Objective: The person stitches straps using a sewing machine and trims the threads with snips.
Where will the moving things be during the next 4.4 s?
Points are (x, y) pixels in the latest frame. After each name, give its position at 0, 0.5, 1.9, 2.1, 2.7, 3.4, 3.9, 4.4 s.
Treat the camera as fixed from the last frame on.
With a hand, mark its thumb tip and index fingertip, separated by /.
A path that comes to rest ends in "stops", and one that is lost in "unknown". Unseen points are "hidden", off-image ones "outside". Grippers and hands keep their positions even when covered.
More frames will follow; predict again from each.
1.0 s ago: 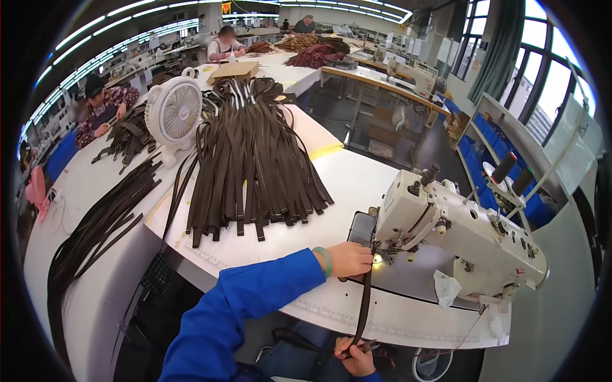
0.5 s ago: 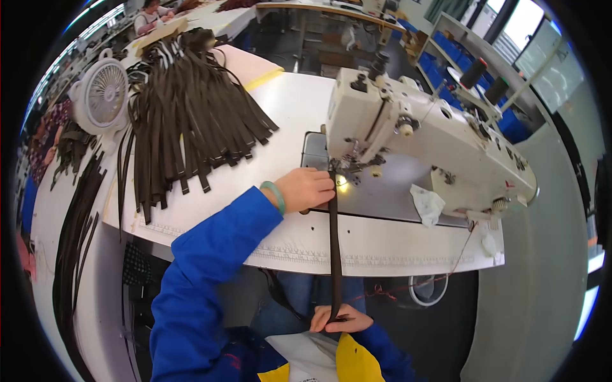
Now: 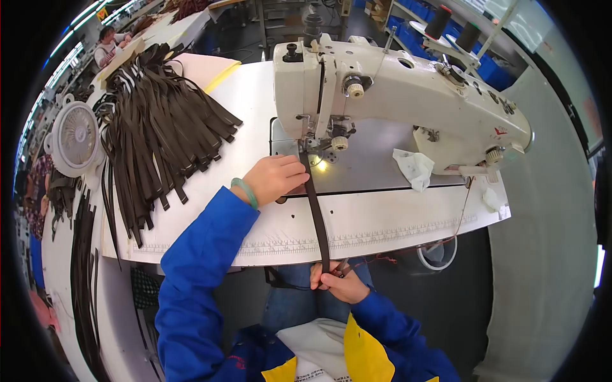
dark brown strap: (322, 237) (322, 242) (321, 242) (321, 239) (323, 251) (322, 241) stops
metal thread snips: (341, 270) (341, 293) (339, 279) (340, 275) (341, 279) (344, 276) (342, 273) (340, 272)
left hand: (299, 186)/(304, 177) (299, 185)/(305, 177) (299, 187)/(304, 179) (296, 186)/(304, 177) (305, 238)/(316, 226) (295, 184)/(302, 176) stops
right hand: (321, 280)/(314, 281) (325, 307)/(318, 308) (319, 290)/(313, 291) (321, 284)/(315, 286) (319, 285)/(315, 288) (326, 275)/(319, 287) stops

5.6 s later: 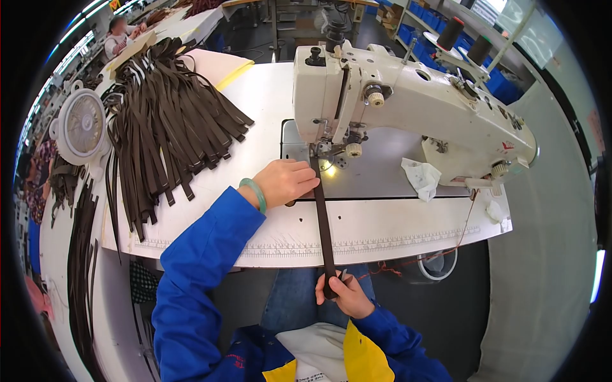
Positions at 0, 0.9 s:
dark brown strap: (326, 239) (321, 220)
metal thread snips: (343, 278) (328, 283)
right hand: (330, 278)/(317, 287) (326, 270)/(327, 256)

